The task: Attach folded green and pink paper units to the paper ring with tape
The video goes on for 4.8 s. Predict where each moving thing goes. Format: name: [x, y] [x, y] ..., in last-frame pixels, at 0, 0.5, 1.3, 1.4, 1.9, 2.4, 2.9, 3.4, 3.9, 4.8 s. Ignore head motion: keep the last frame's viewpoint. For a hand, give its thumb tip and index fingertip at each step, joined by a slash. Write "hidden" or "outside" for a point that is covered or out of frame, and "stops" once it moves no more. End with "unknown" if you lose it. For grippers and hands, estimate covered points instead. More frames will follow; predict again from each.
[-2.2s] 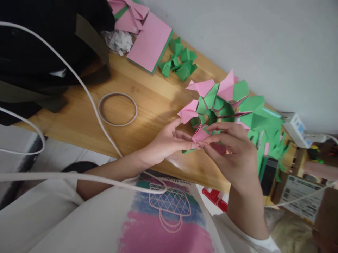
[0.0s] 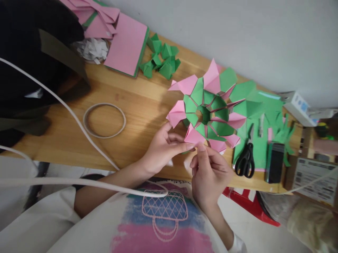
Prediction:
small white piece of tape: hidden hidden [168, 154] [172, 166] [180, 178] [203, 166] [190, 149] [187, 145] stops
left hand: [196, 145]/[186, 125] [198, 148]/[184, 124] [160, 160]/[170, 151] [154, 170]/[171, 161] [161, 187]/[181, 179] [186, 155]/[186, 150] [192, 149]/[194, 154] stops
right hand: [200, 145]/[193, 151] [201, 145]/[194, 150] [197, 157]/[191, 161] [192, 165]/[187, 164] [181, 183]/[177, 184] [210, 176]/[206, 177] [200, 153]/[196, 156] [196, 150]/[194, 153] [193, 149]/[200, 156] [192, 145]/[203, 153]

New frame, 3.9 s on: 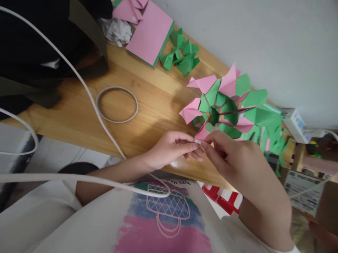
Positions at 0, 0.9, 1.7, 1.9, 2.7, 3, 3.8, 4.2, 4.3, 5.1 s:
pink and green paper flower ring: [218, 112] [217, 113] [217, 113] [217, 113] [216, 115] [215, 114] [214, 113] [214, 115] [212, 115] [234, 116]
thin white tape roll: [117, 105] [117, 105] [117, 105] [117, 105] [117, 105] [117, 105] [120, 103] [122, 105] [123, 105] [277, 197]
left hand: [203, 146]/[205, 150] [203, 145]/[204, 151] [203, 149]/[204, 149] [203, 145]/[202, 150] [203, 145]/[200, 147] [205, 145]/[199, 147] [137, 112]/[132, 102] [136, 115]/[132, 122] [136, 115]/[133, 122] [236, 207]/[245, 212]
right hand: [205, 144]/[209, 153] [203, 141]/[211, 151] [197, 154]/[212, 165] [201, 154]/[197, 154] [208, 144]/[198, 147] [206, 144]/[196, 145] [227, 160]/[208, 156] [250, 153]/[236, 155] [256, 148]/[240, 148] [267, 180]/[311, 170]

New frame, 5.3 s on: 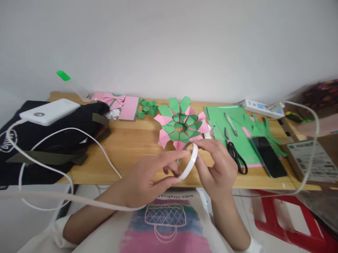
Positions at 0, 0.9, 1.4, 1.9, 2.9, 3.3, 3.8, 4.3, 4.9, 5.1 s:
pink and green paper flower ring: [181, 126] [181, 126] [181, 126] [181, 126] [181, 126] [181, 126] [181, 126] [178, 122] [175, 115] [175, 115]
thin white tape roll: [185, 160] [184, 175] [168, 142] [166, 117] [170, 133] [122, 139] [118, 143] stops
black-handled scissors: [234, 153] [231, 152] [297, 156] [264, 149] [217, 139] [238, 147] [232, 152] stops
small white piece of tape: hidden hidden hidden hidden hidden hidden [170, 161] [171, 140] [161, 118] [162, 118]
left hand: [177, 178]/[190, 157] [166, 169]/[167, 146] [173, 141]/[173, 123] [169, 113]/[174, 94] [170, 124]/[180, 106] [129, 142]/[136, 131] [170, 165]/[172, 161] [173, 143]/[171, 140] [167, 131]/[160, 120] [168, 131]/[161, 119]
right hand: [195, 152]/[190, 144] [231, 159]/[234, 161] [308, 163]/[274, 158] unknown

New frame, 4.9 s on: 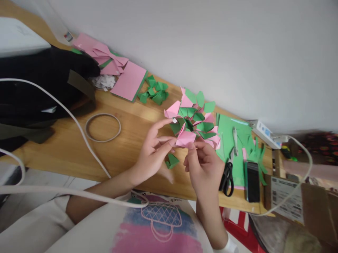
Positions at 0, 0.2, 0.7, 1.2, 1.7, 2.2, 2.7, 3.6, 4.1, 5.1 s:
pink and green paper flower ring: [192, 122] [192, 121] [190, 122] [185, 122] [184, 122] [184, 123] [184, 124] [181, 124] stops
small white piece of tape: [175, 121] [176, 120] [172, 121] [162, 122] [156, 123] [154, 122] [160, 127] [164, 132] stops
left hand: [177, 141]/[172, 121] [178, 142]/[173, 121] [178, 142]/[170, 123] [168, 136]/[160, 124] [161, 132]/[153, 124] [162, 131]/[151, 121] [169, 138]/[159, 127] [171, 143]/[163, 131] [170, 143]/[164, 131] [170, 146]/[162, 132]
right hand: [189, 145]/[188, 149] [190, 143]/[189, 149] [184, 147]/[182, 150] [159, 172]/[160, 174] [154, 183]/[157, 184] [155, 184]/[155, 183] [182, 147]/[176, 145] [173, 144]/[175, 143] [171, 145]/[174, 143] [177, 148]/[172, 152]

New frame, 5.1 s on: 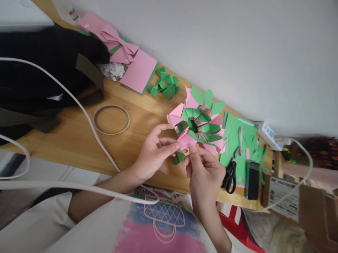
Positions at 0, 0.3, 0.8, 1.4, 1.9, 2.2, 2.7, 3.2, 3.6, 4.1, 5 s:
small white piece of tape: [177, 130] [177, 131] hidden hidden [174, 128] [178, 134] [194, 155] [185, 154] stops
left hand: [186, 143]/[175, 128] [186, 145]/[176, 130] [189, 149]/[179, 127] [186, 147]/[174, 131] [184, 147]/[174, 130] [186, 151]/[177, 132] [189, 153]/[183, 139] [187, 154]/[183, 139] [185, 153]/[183, 139] [182, 150]/[182, 139] [186, 151]/[181, 137]
right hand: [191, 146]/[184, 149] [192, 146]/[186, 152] [191, 145]/[185, 154] [195, 140]/[191, 142] [181, 129]/[178, 134] [186, 135]/[182, 140] [201, 156]/[197, 159] [189, 154]/[188, 155] [189, 152]/[188, 153] [186, 151]/[186, 153] [190, 154]/[192, 157]

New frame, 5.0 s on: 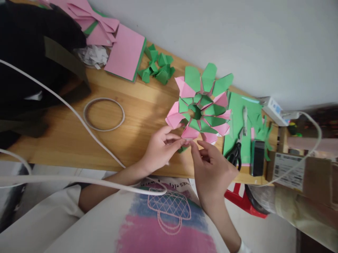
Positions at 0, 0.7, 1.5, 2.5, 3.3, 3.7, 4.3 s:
pink and green paper flower ring: [200, 110] [198, 107] [198, 107] [210, 109] stops
thin white tape roll: [104, 114] [104, 114] [104, 114] [184, 176] [191, 155] [165, 127] [144, 134]
black-handled scissors: [236, 152] [236, 152] [236, 152] [236, 152] [233, 153] [238, 153] [324, 160]
left hand: [189, 139]/[183, 124] [185, 138]/[180, 124] [186, 138]/[181, 123] [174, 218]/[171, 206] [213, 170]/[208, 144] [185, 124]/[176, 97] [160, 122]/[155, 103]
right hand: [194, 141]/[196, 144] [186, 141]/[185, 139] [190, 137]/[185, 143] [203, 172]/[209, 164] [242, 151]/[236, 150] [242, 158]/[240, 163] outside/[315, 168]

